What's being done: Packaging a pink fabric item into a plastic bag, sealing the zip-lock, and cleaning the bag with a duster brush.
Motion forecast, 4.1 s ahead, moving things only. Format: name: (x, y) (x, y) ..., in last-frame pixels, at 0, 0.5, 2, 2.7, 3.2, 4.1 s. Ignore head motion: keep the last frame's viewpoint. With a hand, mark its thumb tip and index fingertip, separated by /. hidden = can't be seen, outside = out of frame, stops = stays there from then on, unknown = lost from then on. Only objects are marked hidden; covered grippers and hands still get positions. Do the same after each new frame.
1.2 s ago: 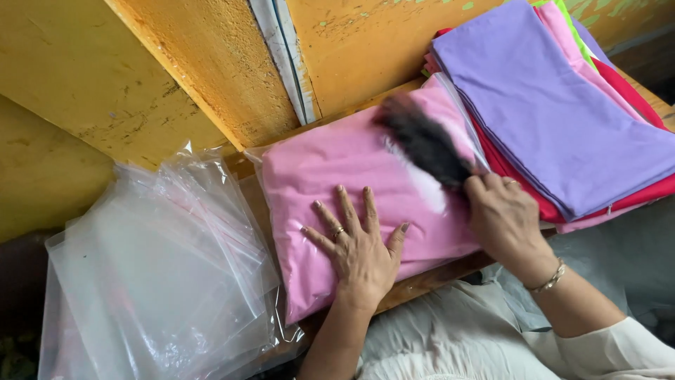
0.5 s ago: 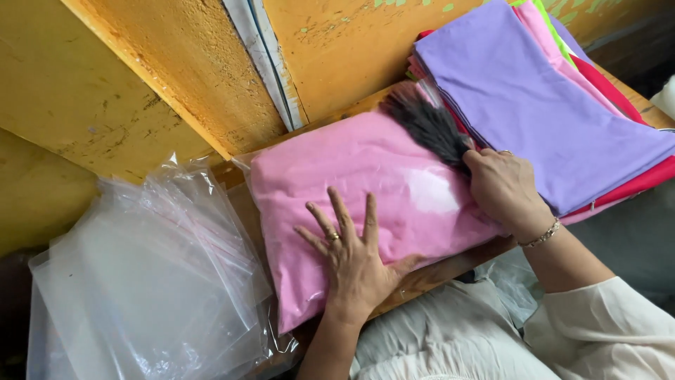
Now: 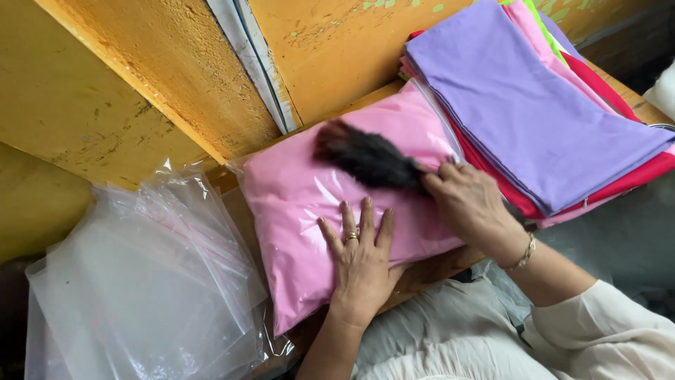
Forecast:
pink fabric in clear zip-lock bag: (356, 198) (366, 193) (383, 199) (375, 225) (356, 243) (345, 228)
black feather duster: (388, 166) (471, 117) (403, 183) (433, 112) (416, 138) (466, 199)
left hand: (410, 264)/(389, 211) (385, 241)/(385, 201) (375, 244)/(342, 228) (332, 239)/(275, 228) (311, 266)/(258, 261) (297, 305)/(261, 292)
right hand: (442, 190)/(432, 184) (497, 150)/(510, 150) (442, 210)/(421, 175) (458, 140)/(443, 113) (422, 167)/(433, 138) (435, 262)/(420, 235)

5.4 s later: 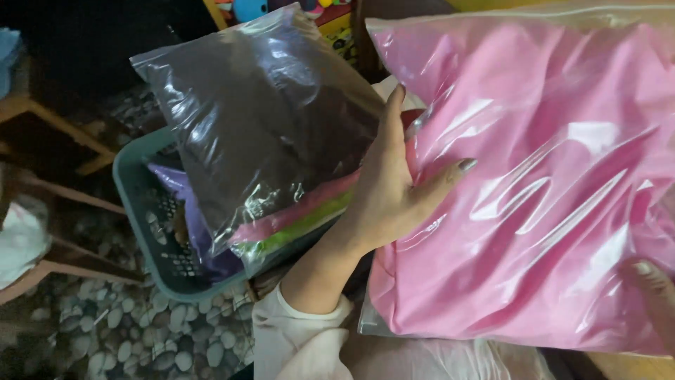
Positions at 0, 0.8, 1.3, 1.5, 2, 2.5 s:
pink fabric in clear zip-lock bag: (538, 179) (251, 164) (219, 182) (211, 187) (193, 197) (205, 186)

